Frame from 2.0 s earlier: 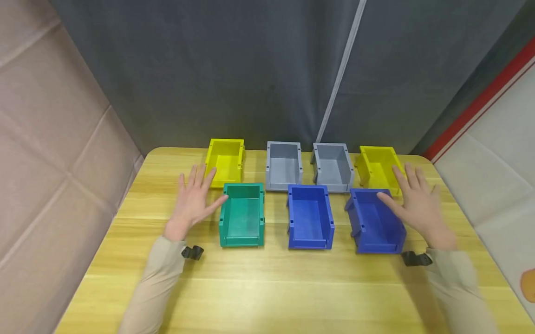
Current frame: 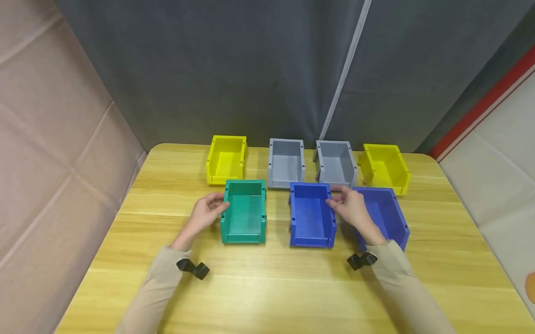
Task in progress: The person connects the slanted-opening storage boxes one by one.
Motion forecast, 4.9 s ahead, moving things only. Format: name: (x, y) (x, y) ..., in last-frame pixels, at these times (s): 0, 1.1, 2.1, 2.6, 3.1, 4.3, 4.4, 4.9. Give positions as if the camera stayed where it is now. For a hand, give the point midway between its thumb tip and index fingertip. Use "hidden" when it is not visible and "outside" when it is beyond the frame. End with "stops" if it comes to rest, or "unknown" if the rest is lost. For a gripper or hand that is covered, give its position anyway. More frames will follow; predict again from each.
blue storage bin: (313, 214) (303, 213) (291, 204) (290, 206) (288, 206) hidden hidden hidden
right hand: (331, 196) (323, 196) (309, 185) (306, 188) (275, 187) unknown

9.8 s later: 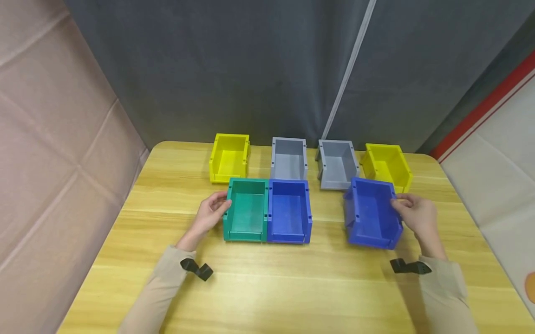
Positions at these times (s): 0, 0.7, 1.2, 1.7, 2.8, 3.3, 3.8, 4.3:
blue storage bin: (374, 213) (352, 207) (341, 204) stops
right hand: (397, 200) (374, 191) (361, 188) (359, 189) (359, 189) (359, 191) (357, 191) (353, 183)

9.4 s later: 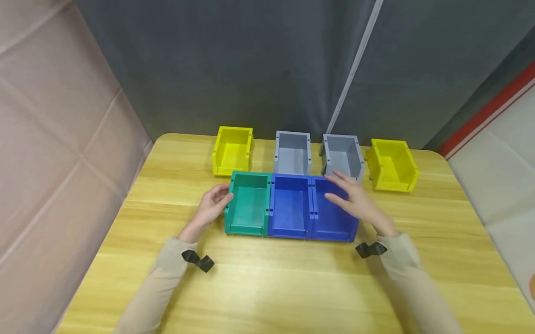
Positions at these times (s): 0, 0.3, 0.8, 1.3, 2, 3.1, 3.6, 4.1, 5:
yellow storage bin: (393, 165) (393, 165) (393, 165) (393, 165) (392, 165) hidden hidden hidden (391, 203)
right hand: (327, 187) (352, 171) (389, 157) (417, 151) (415, 158) unknown

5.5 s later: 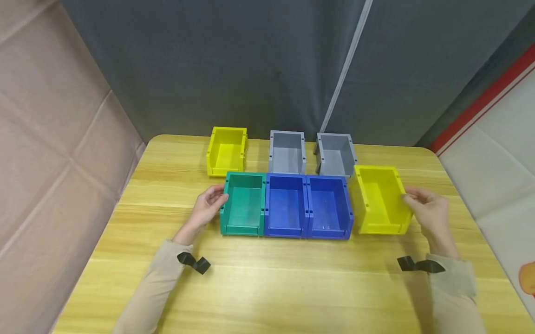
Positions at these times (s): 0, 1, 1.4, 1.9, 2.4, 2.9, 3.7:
yellow storage bin: (380, 199) (377, 201) (375, 203) (373, 206) (371, 209) (371, 208) (364, 207)
right hand: (406, 194) (365, 183) unknown

